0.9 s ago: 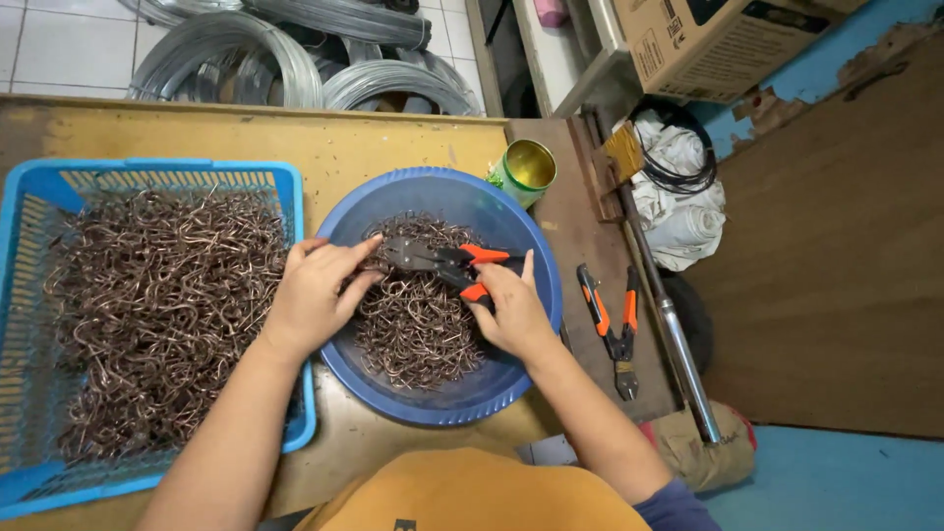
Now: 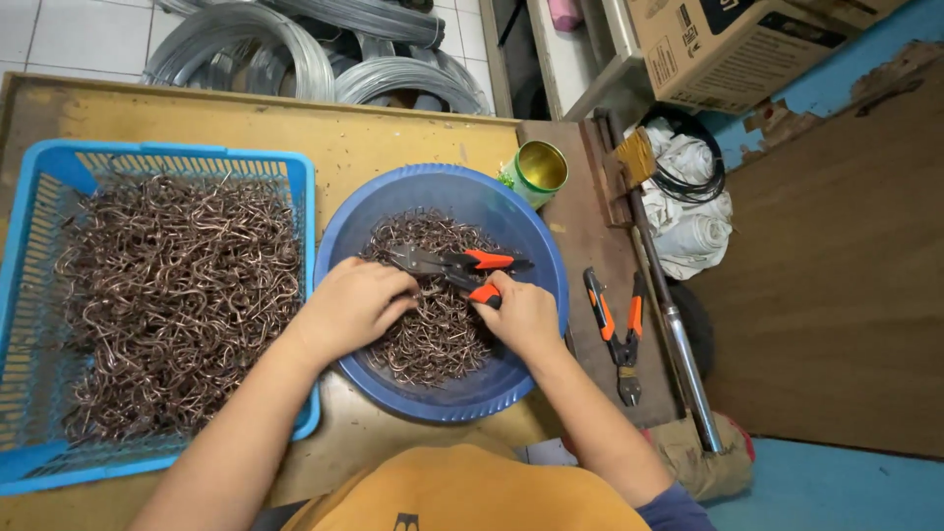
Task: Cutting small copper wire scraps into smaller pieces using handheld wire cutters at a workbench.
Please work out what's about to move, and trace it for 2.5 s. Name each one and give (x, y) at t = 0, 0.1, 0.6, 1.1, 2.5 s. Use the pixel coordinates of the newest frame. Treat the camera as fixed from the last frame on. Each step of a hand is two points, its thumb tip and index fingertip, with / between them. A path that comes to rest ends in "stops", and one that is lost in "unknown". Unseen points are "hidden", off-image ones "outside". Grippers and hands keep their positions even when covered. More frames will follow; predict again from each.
small bent copper wire piece: hidden hidden hidden (409, 278) (401, 256)
left hand: (412, 303)/(413, 296) (409, 305)/(414, 299) (410, 300)/(411, 275) (416, 289)/(413, 265) (399, 259)/(405, 247)
right hand: (477, 300)/(492, 295) (477, 301)/(492, 297) (471, 290)/(495, 289) (468, 292)/(491, 283) (476, 320)/(487, 299)

